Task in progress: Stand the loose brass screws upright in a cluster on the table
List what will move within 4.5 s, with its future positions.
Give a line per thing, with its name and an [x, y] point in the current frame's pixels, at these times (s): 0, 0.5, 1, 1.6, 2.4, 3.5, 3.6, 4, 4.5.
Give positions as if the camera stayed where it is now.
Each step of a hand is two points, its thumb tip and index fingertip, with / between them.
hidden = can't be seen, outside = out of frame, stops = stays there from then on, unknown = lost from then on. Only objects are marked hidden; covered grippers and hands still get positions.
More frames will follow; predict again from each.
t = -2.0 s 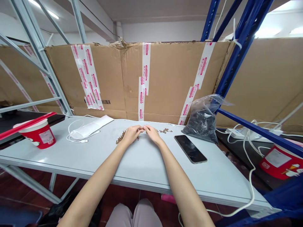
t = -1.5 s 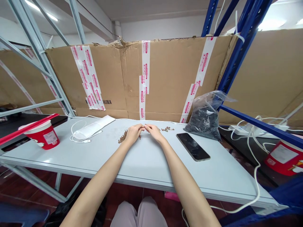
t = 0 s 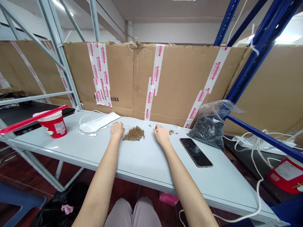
small brass screw: hidden [146, 134] [147, 137] [149, 137] [147, 128] stops
right hand: [154, 130]/[155, 129] [147, 138]/[145, 136] [149, 139]/[147, 139] [151, 137]/[149, 138] [149, 128]/[148, 128] [148, 127]/[152, 126] [148, 127]/[152, 126] [149, 127]/[148, 130] [148, 127]/[149, 132]

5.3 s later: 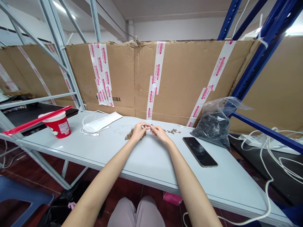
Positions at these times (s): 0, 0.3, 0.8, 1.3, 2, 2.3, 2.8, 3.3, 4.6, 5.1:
small brass screw: hidden hidden hidden hidden hidden [145, 134] [150, 129] [147, 130] [149, 128] [149, 127]
left hand: [149, 128]/[151, 127] [149, 128]/[152, 127] [149, 128]/[151, 127] [150, 128]/[151, 127] [126, 130]/[123, 128] [125, 131]/[122, 130] [126, 129]/[125, 130] [138, 124]/[138, 125] [149, 128]/[148, 128] [149, 128]/[149, 127]
right hand: [151, 126]/[151, 133] [152, 125]/[152, 134] [151, 127]/[152, 132] [151, 126]/[151, 133] [147, 134]/[149, 133] [145, 135]/[145, 135] [150, 128]/[150, 129] [145, 130]/[148, 130] [147, 128]/[150, 128] [148, 126]/[150, 128]

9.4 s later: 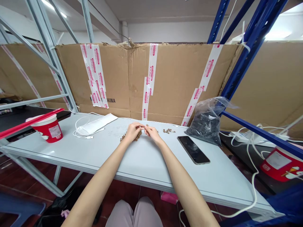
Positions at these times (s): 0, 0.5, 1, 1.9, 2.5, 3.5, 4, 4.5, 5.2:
left hand: [143, 128]/[145, 127] [143, 128]/[145, 128] [145, 130]/[147, 130] [144, 131]/[145, 129] [135, 126]/[136, 124] [137, 127]/[136, 127] stops
right hand: [145, 125]/[146, 133] [146, 125]/[147, 134] [147, 128]/[150, 135] [185, 148]/[193, 144] [199, 142]/[192, 142] [199, 142]/[193, 140] [199, 142]/[194, 141] [199, 143]/[194, 143] [198, 144]/[194, 144]

